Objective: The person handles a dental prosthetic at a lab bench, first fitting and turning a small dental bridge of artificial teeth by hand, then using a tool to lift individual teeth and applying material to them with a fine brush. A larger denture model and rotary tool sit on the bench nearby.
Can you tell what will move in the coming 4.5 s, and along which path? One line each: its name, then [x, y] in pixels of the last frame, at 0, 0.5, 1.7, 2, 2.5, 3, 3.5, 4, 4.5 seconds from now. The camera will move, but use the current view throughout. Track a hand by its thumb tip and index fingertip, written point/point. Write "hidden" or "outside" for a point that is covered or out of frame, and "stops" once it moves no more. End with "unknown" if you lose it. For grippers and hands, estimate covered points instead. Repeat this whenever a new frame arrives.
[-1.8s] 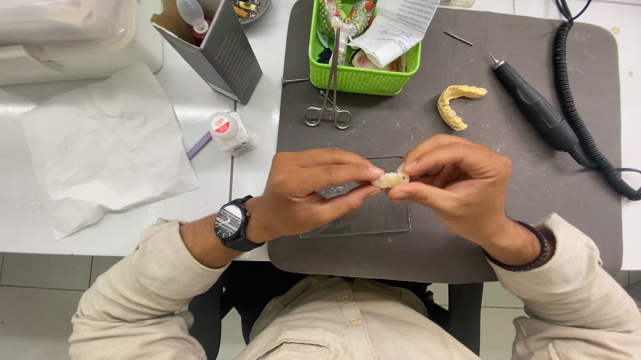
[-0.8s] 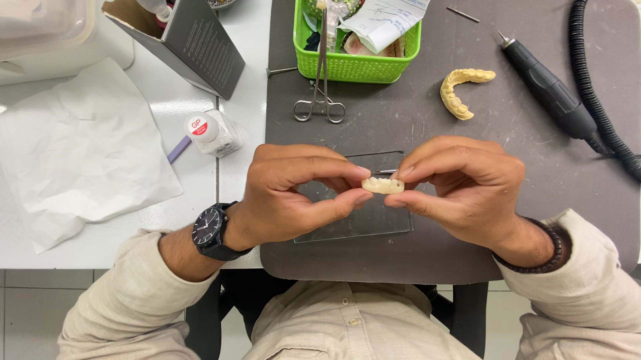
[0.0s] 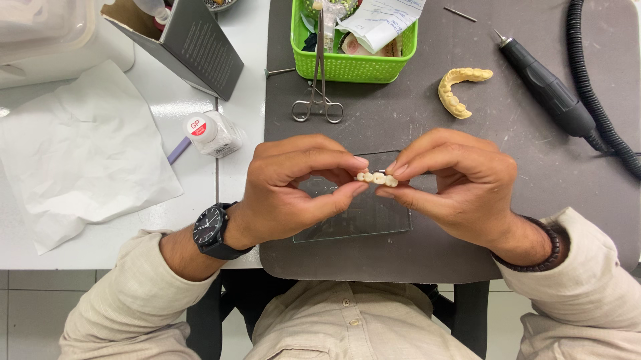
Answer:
left hand: [359, 187]/[364, 163] [358, 187]/[360, 173] [360, 189]/[360, 166] [359, 185]/[361, 164] [357, 175]/[363, 155] [368, 204]/[385, 160] stops
right hand: [387, 191]/[398, 171] [388, 186]/[398, 174] [389, 191]/[398, 167] [387, 188]/[397, 165] [380, 191]/[392, 172] [377, 200]/[390, 187] [376, 200]/[388, 188] [378, 196]/[387, 186] [376, 190]/[387, 173]

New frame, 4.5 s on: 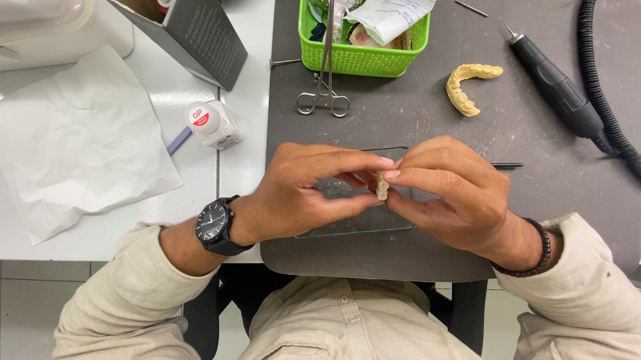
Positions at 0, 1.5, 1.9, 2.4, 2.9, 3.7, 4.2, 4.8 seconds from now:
small white dental bridge: [382, 186] [382, 172] [381, 173] [383, 176] [381, 176] [380, 176] [381, 176] [377, 171]
left hand: [374, 201]/[390, 159] [366, 186]/[382, 160] [367, 187]/[380, 163] [365, 188]/[380, 166] [367, 186]/[379, 162] [368, 189]/[374, 162] [368, 187]/[376, 163] [365, 181]/[375, 157]
right hand: [380, 187]/[393, 170] [388, 172]/[402, 157] [386, 174]/[400, 160] [387, 175]/[402, 162] [387, 174]/[402, 164] [383, 179]/[398, 162] stops

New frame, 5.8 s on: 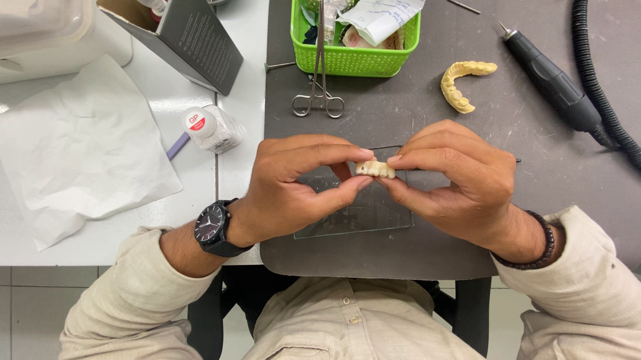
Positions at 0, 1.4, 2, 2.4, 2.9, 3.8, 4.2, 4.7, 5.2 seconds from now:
small white dental bridge: [376, 169] [376, 169] [377, 170] [378, 169] [379, 168] [377, 161] [385, 166] [376, 165] [379, 156]
left hand: [364, 184]/[370, 154] [364, 185]/[367, 156] [365, 182]/[364, 163] [363, 178]/[364, 162] [364, 184]/[368, 156] [362, 176]/[366, 143] [362, 190]/[375, 159] [363, 180]/[371, 151] [361, 171]/[365, 147]
right hand: [382, 173]/[397, 157] [384, 173]/[397, 156] [383, 177]/[397, 159] [384, 177]/[398, 161] [389, 170]/[399, 152] [387, 168]/[394, 155] [377, 185]/[379, 169] [384, 172]/[393, 146] [385, 165]/[393, 143]

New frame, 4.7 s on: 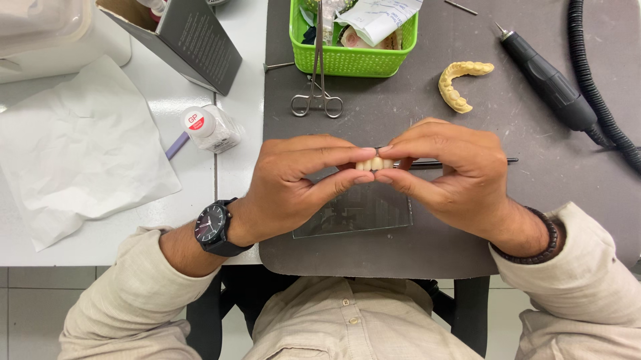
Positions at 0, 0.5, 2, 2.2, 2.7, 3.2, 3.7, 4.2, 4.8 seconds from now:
small white dental bridge: [375, 164] [378, 156] [376, 157] [376, 157] [379, 157] [374, 154] [373, 160] [376, 170] [379, 176]
left hand: [362, 179]/[370, 151] [360, 170]/[363, 147] [359, 169]/[364, 145] [360, 168]/[365, 143] [362, 170]/[364, 149] [360, 167]/[364, 139] [358, 167]/[363, 141] [369, 193]/[378, 148] [366, 198]/[383, 153]
right hand: [383, 172]/[391, 146] [384, 164]/[391, 143] [382, 166]/[390, 144] [381, 168]/[390, 146] [386, 164]/[391, 145] [386, 168]/[388, 145] [381, 175]/[376, 148] [380, 183]/[378, 155] [386, 181]/[382, 162]

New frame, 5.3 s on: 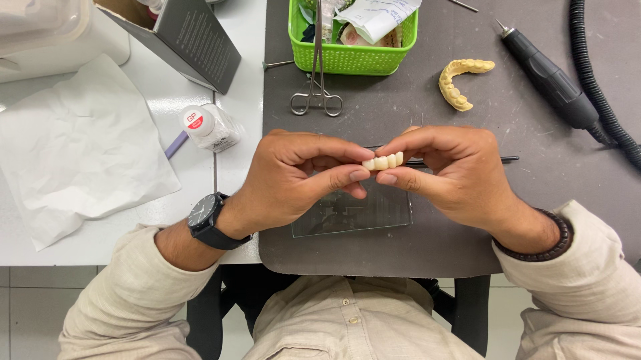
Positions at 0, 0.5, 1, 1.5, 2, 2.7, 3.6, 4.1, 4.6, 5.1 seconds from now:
small white dental bridge: [383, 162] [383, 164] [381, 158] [377, 148] [378, 152] [377, 153] [379, 163] stops
left hand: [355, 172]/[370, 152] [355, 173]/[369, 152] [355, 166]/[365, 145] [351, 156]/[360, 138] [351, 154]/[363, 141] [352, 160]/[359, 141] [358, 182]/[377, 147] [361, 179]/[377, 149] [359, 176]/[364, 155] [360, 175]/[363, 154]
right hand: [389, 177]/[383, 152] [387, 178]/[385, 156] [387, 174]/[384, 147] [393, 159]/[391, 132] [393, 162]/[391, 138] [391, 164]/[389, 139] [384, 182]/[394, 161] [389, 166]/[397, 147] [385, 166]/[397, 146] [384, 169]/[397, 150]

